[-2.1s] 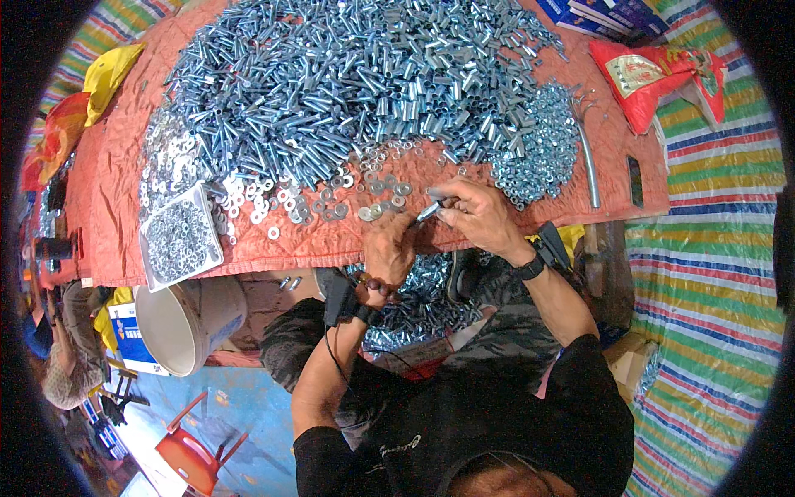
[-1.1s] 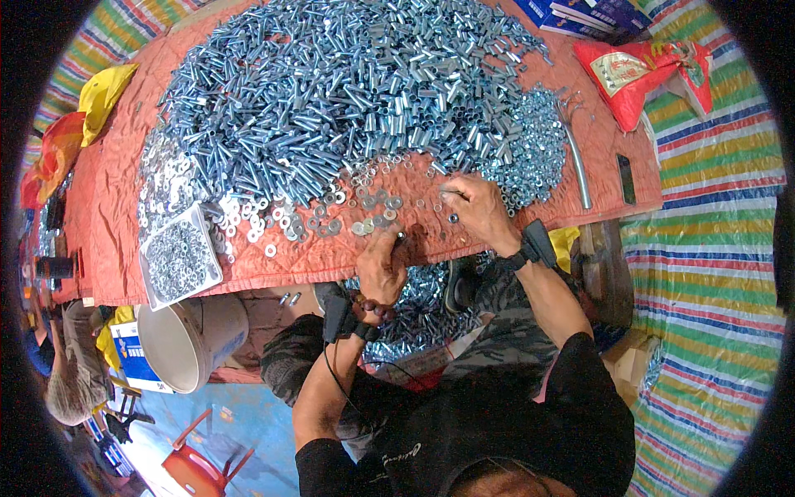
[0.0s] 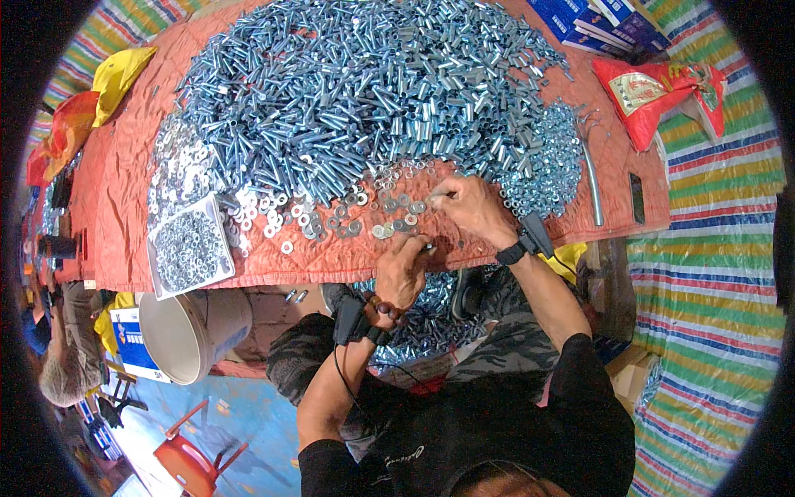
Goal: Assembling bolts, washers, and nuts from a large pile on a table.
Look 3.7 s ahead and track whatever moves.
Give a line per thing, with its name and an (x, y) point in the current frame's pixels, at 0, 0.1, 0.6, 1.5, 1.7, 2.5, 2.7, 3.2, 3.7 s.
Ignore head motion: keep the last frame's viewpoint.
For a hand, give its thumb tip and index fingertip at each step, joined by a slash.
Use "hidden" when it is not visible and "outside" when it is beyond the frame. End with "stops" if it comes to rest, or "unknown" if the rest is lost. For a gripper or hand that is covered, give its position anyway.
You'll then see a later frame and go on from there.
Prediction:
flat washer: hidden hidden hidden hidden hidden hidden (426, 196) (430, 244) (427, 244)
right hand: (434, 202)/(435, 199) (426, 208)/(426, 206) (435, 199)/(439, 196) (432, 200)/(441, 186) (435, 202)/(444, 193) (427, 201)/(432, 190) (427, 202)/(431, 191) (429, 246)/(438, 247) (480, 205)/(485, 202)

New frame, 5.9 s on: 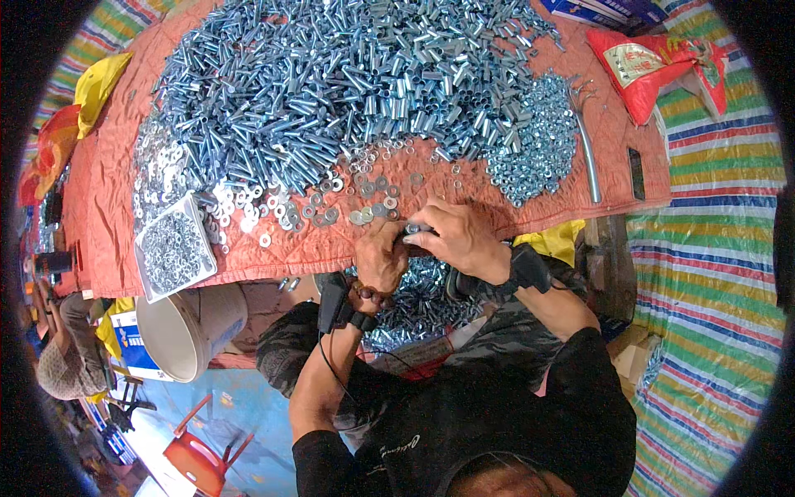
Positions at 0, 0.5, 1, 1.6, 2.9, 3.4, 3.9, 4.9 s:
metal sleeve: hidden hidden hidden hidden (388, 130) (407, 169) (408, 212) hidden
left hand: (402, 240)/(406, 225) (407, 232)/(406, 221) (404, 231)/(404, 222) (414, 240)/(417, 227) (391, 222)/(390, 214) (399, 229)/(398, 215) (398, 232)/(398, 215) (390, 229)/(387, 218)
right hand: (415, 242)/(415, 223) (422, 262)/(423, 218) (427, 266)/(425, 211) (434, 210)/(431, 195) (389, 137)/(389, 121) (417, 167)/(405, 160) (417, 218)/(411, 205) (446, 194)/(449, 189)

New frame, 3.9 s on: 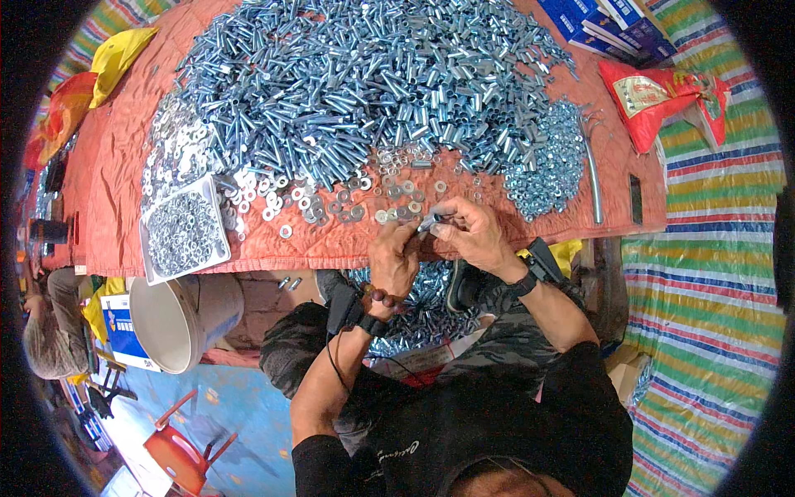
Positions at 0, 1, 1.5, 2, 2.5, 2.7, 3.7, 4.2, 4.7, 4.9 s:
flat washer: hidden hidden hidden (443, 196) (423, 226) (422, 226) (424, 225) (428, 226) hidden hidden
hex nut: hidden hidden hidden hidden hidden hidden hidden (447, 222) (430, 224) (433, 223)
right hand: (438, 227)/(433, 215) (463, 208)/(466, 204) (445, 191)/(446, 183) (440, 201)/(442, 195) (440, 214)/(441, 214) (489, 194)/(489, 190) (503, 210)/(510, 203) (452, 228)/(447, 213) (433, 236)/(436, 224) (431, 238)/(440, 216)

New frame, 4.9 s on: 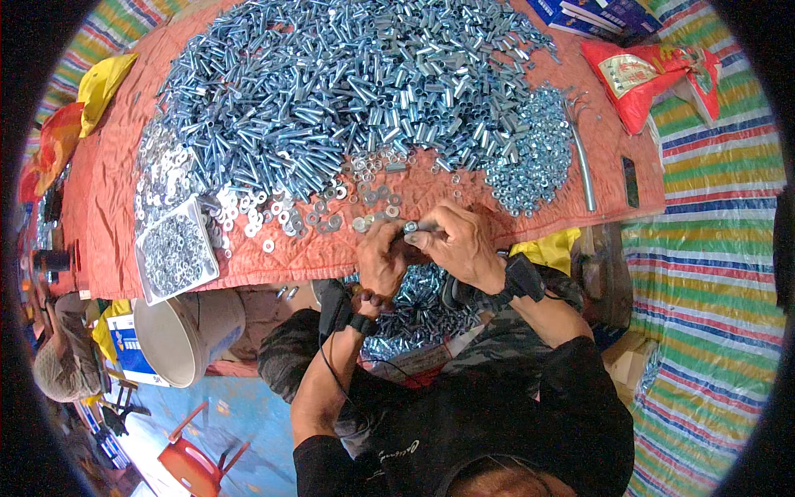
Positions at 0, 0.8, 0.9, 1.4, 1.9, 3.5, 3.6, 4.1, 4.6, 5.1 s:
steel bolt: (410, 229) (407, 229) (407, 228) (407, 228) (432, 251) hidden hidden hidden hidden hidden
metal sleeve: hidden hidden hidden hidden hidden (394, 156) (401, 159) (424, 211) (414, 219) hidden
left hand: (399, 240)/(404, 224) (403, 236)/(403, 226) (405, 235)/(405, 225) (400, 240)/(402, 225) (423, 253)/(423, 240) (399, 242)/(402, 227) (399, 243)/(402, 227) (398, 237)/(400, 223) (399, 234)/(401, 220) (401, 240)/(400, 216)
right hand: (409, 241)/(419, 218) (419, 267)/(423, 218) (420, 266)/(424, 217) (416, 273)/(418, 223) (425, 194)/(423, 185) (391, 162)/(395, 148) (396, 169)/(400, 156) (438, 211)/(428, 201) (432, 218)/(424, 197) (411, 229)/(405, 217)

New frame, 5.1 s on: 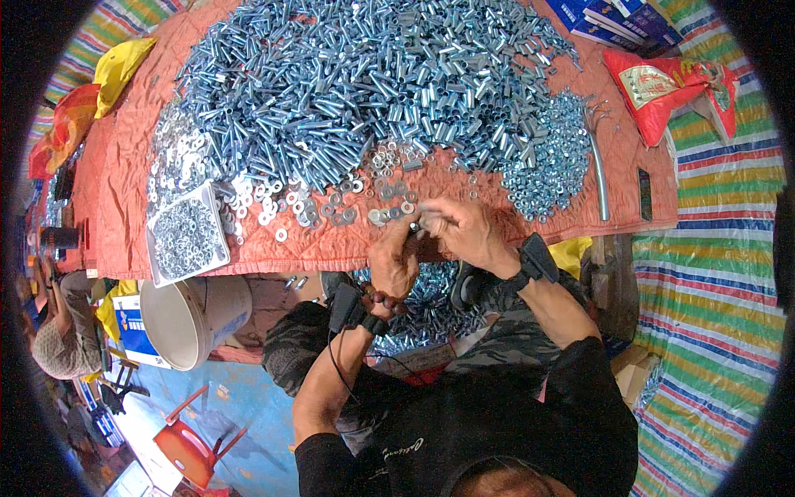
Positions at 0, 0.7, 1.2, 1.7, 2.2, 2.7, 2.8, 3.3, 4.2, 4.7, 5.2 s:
flat washer: hidden hidden hidden hidden (412, 195) (425, 225) (425, 226) (425, 229) (427, 228) (428, 227) hidden
hex nut: hidden hidden hidden hidden hidden hidden hidden hidden hidden (475, 191) (428, 225)
right hand: (427, 226)/(422, 215) (459, 180)/(460, 171) (463, 176)/(463, 165) (441, 195)/(440, 193) (418, 197)/(419, 187) (430, 219)/(433, 220) (429, 223)/(431, 224) (448, 187)/(447, 183) (507, 192)/(511, 184) (482, 198)/(481, 190) (440, 233)/(437, 222)

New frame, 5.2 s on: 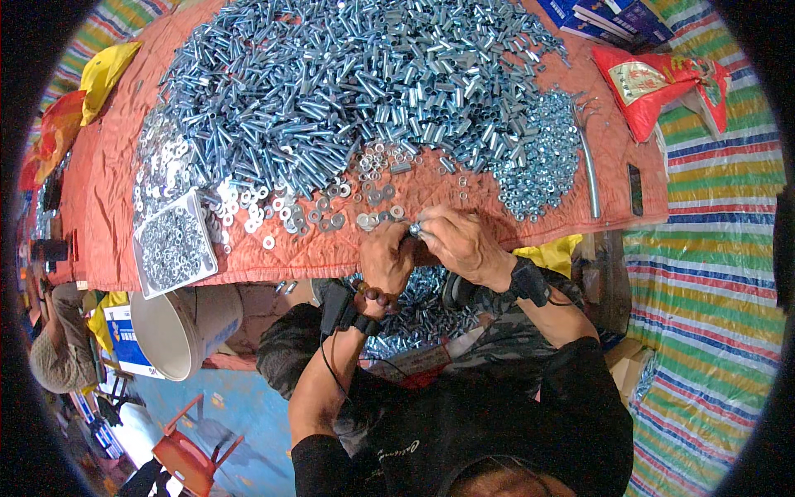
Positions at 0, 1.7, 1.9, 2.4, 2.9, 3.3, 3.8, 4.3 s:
steel bolt: (414, 230) (414, 228) (415, 228) (439, 250) hidden hidden hidden hidden
steel bolt: hidden hidden hidden hidden hidden hidden (398, 220) (433, 239)
left hand: (406, 240)/(408, 227) (409, 240)/(407, 233) (408, 241)/(407, 231) (424, 260)/(434, 245) (403, 237)/(398, 225) (398, 236)/(390, 220) (392, 248)/(400, 226) (410, 255)/(423, 234)
right hand: (428, 236)/(425, 225) (452, 249)/(430, 210) (453, 230)/(427, 225) (390, 168)/(386, 160) (374, 159)/(358, 154) (372, 159)/(362, 153) (404, 231)/(395, 205) (414, 179)/(412, 166)

